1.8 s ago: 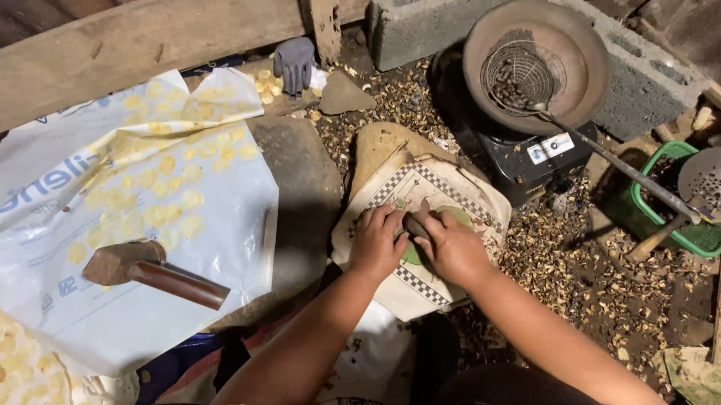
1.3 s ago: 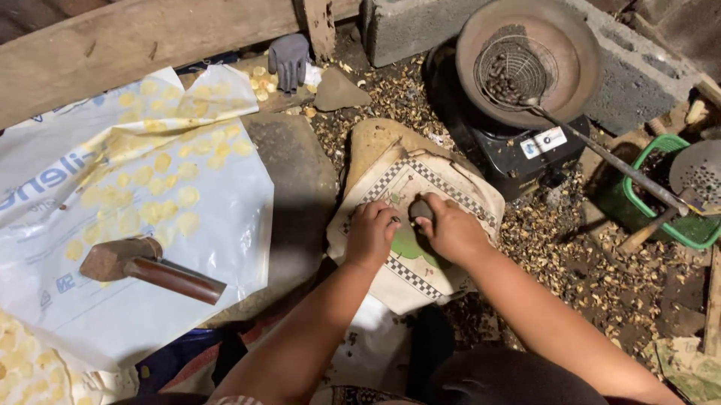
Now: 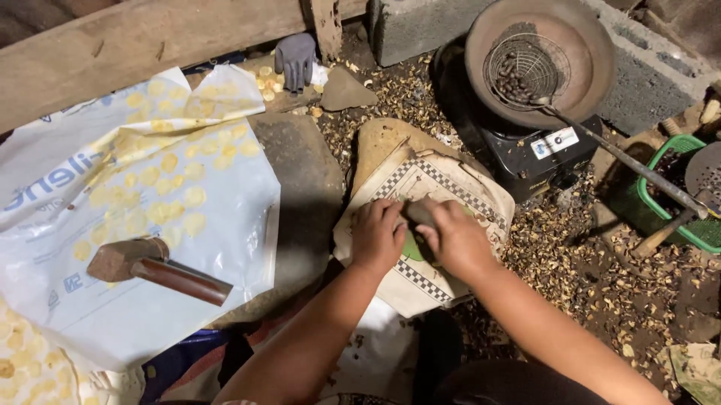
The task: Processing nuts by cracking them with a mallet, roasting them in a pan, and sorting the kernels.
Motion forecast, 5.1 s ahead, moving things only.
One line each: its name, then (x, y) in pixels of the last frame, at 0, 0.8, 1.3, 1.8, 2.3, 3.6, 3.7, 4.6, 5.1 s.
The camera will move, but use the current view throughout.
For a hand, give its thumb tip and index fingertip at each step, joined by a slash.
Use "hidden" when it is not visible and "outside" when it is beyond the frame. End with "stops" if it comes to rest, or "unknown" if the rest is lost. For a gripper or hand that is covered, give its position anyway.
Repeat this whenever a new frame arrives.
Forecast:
round grey stone: (419, 214) (429, 228) (431, 237) (411, 229) (446, 206) (408, 212) (414, 206) (407, 207) (403, 210)
left hand: (406, 227)/(404, 207) (398, 226)/(400, 207) (398, 230)/(400, 208) (393, 222)/(390, 206) (412, 224)/(409, 210) (385, 220)/(382, 203) (383, 221)/(386, 210) (384, 216)/(388, 207) (385, 213)/(384, 205)
right hand: (422, 227)/(424, 201) (444, 235)/(442, 204) (555, 190)/(567, 189) (409, 255)/(410, 225) (443, 221)/(452, 197) (413, 227)/(406, 201) (416, 222)/(415, 193) (411, 219)/(406, 194) (406, 222)/(400, 200)

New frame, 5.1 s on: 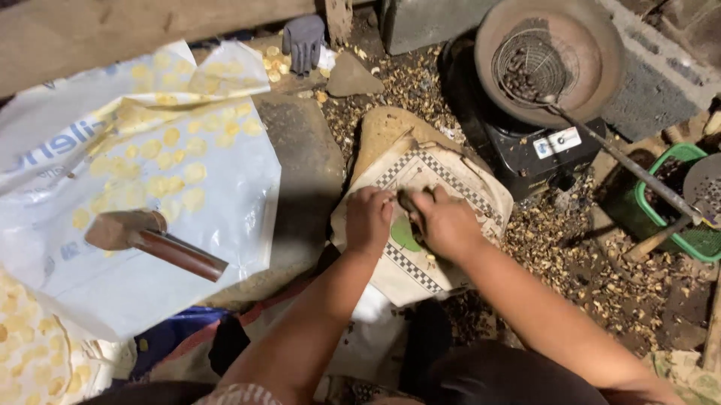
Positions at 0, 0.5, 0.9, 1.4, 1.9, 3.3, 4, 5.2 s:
round grey stone: (410, 202) (415, 195) (406, 195) (404, 205) (458, 177) (476, 199) (486, 205) (486, 205)
left hand: (391, 204)/(391, 196) (390, 212)/(393, 202) (382, 205)/(386, 195) (383, 204)/(381, 198) (416, 201)/(420, 182) (418, 208)/(420, 209) (384, 209)/(377, 225) (408, 239)/(411, 238)
right hand: (413, 214)/(408, 192) (418, 211)/(418, 185) (408, 209)/(406, 184) (409, 220)/(404, 196) (454, 187)/(464, 163) (460, 221)/(462, 191) (441, 249)/(444, 246) (436, 243)/(434, 243)

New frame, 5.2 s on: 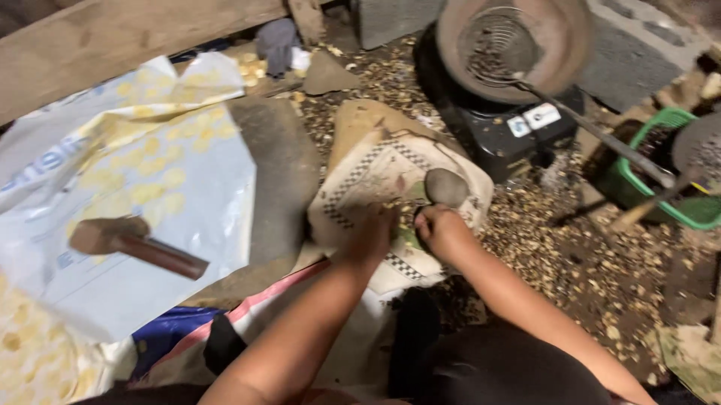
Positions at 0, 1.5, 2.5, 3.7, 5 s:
metal mallet with brown handle: (124, 243) (124, 243) (124, 243) (124, 243) (156, 235)
handful of pale nut kernels: (406, 216) (406, 216) (406, 216) (378, 228) hidden
left hand: (390, 224)/(394, 223) (361, 208)/(366, 211) (384, 204)/(385, 201) (378, 204)/(389, 212) (128, 202)/(133, 193)
right hand: (418, 226)/(418, 226) (451, 218)/(461, 222) (426, 212)/(425, 201) (407, 227)/(403, 218) (164, 254)/(195, 239)

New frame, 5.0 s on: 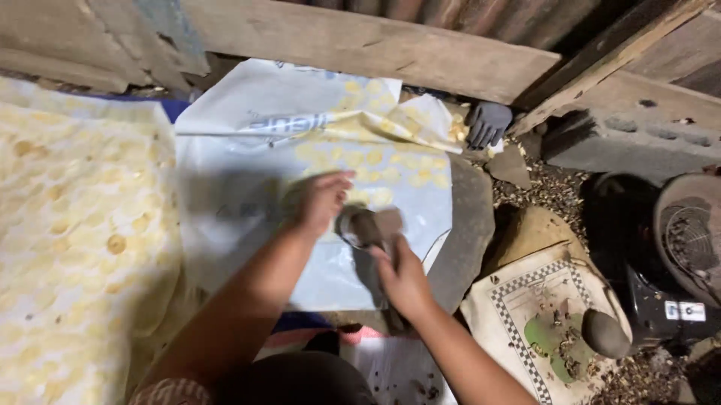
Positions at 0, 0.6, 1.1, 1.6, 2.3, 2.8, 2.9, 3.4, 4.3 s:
metal mallet with brown handle: (377, 231) (474, 211) (461, 202) (464, 197) (456, 188) (441, 203) (435, 207) (422, 198) (432, 242)
left hand: (349, 182)/(352, 175) (401, 197)/(410, 189) (370, 191)/(376, 182) (404, 206)/(416, 198) (362, 194)/(364, 186) (379, 228)/(379, 227) (384, 224)/(384, 222) (383, 182)/(387, 165) (357, 186)/(357, 190)
right hand: (373, 251)/(388, 248) (460, 223)/(470, 236) (448, 216)/(464, 224) (450, 213)/(473, 210) (446, 202)/(457, 218) (424, 220)/(452, 220) (420, 227)/(444, 223) (415, 216)/(434, 217) (416, 255)/(438, 265)

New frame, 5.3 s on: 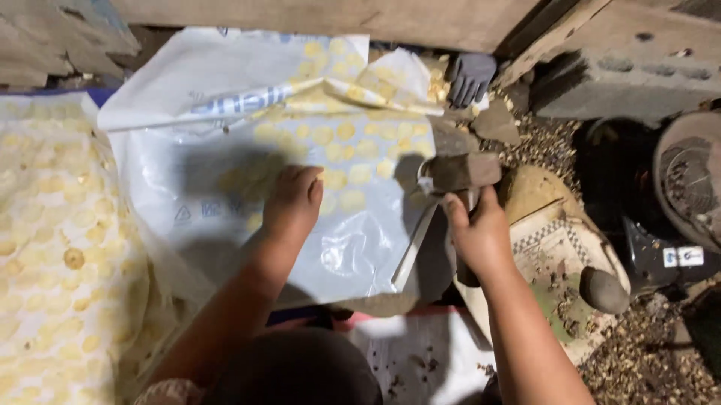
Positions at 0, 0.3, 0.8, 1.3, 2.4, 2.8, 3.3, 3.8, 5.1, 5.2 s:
metal mallet with brown handle: (462, 180) (437, 194) (460, 186) (414, 206) (397, 195) (401, 204) (409, 218) (418, 210) (380, 203) (387, 194)
left hand: (321, 185)/(320, 174) (329, 179)/(325, 166) (396, 201)/(393, 197) (343, 181)/(341, 163) (327, 196)/(325, 180) (330, 194)/(337, 186) (360, 209)/(360, 190) (313, 194)/(307, 185) (333, 210)/(328, 210) (340, 212)/(332, 211)
right hand: (443, 202)/(468, 191) (426, 211)/(445, 214) (440, 213)/(453, 212) (404, 225)/(431, 221) (389, 216)/(411, 212) (391, 222)/(413, 222) (393, 237)/(374, 209) (402, 228)/(423, 241) (372, 230)/(395, 227) (374, 224)/(397, 225)

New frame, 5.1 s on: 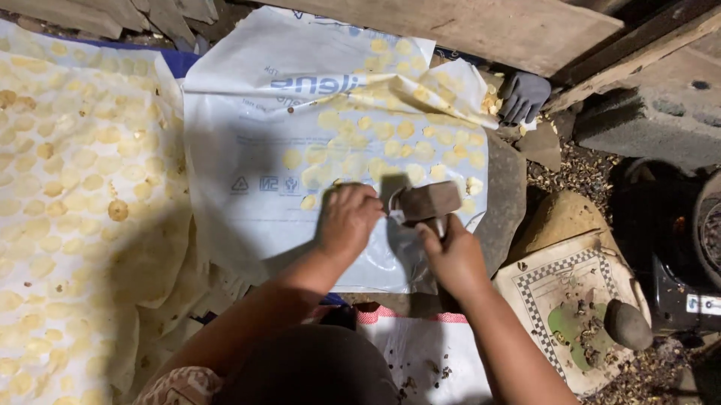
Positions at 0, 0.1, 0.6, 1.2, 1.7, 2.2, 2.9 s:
metal mallet with brown handle: (429, 207) (442, 200) (411, 223) (434, 200) (397, 231) (463, 282) (494, 230)
left hand: (380, 207)/(375, 207) (386, 210)/(379, 208) (346, 191)/(352, 188) (366, 226)/(371, 203) (338, 201)/(338, 180) (353, 188)/(351, 183) (441, 193)/(451, 187)
right hand: (419, 232)/(440, 234) (426, 227)/(446, 231) (401, 243)/(424, 241) (418, 228)/(435, 236) (388, 253)/(414, 245) (450, 299)/(463, 301) (477, 245)/(503, 251)

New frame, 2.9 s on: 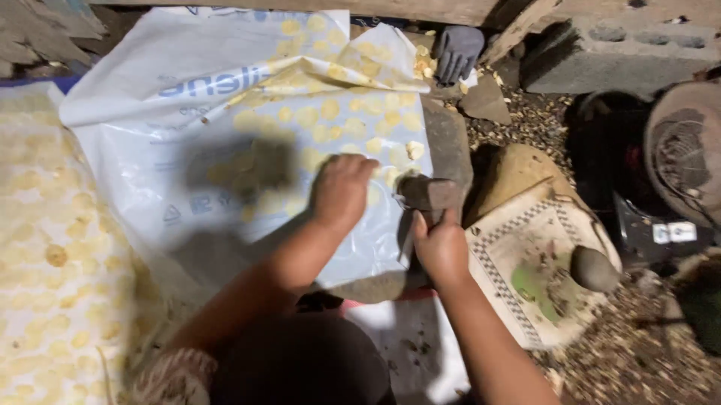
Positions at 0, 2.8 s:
metal mallet with brown handle: (429, 199) (371, 182)
right hand: (415, 218)/(442, 218) (661, 144)/(655, 145)

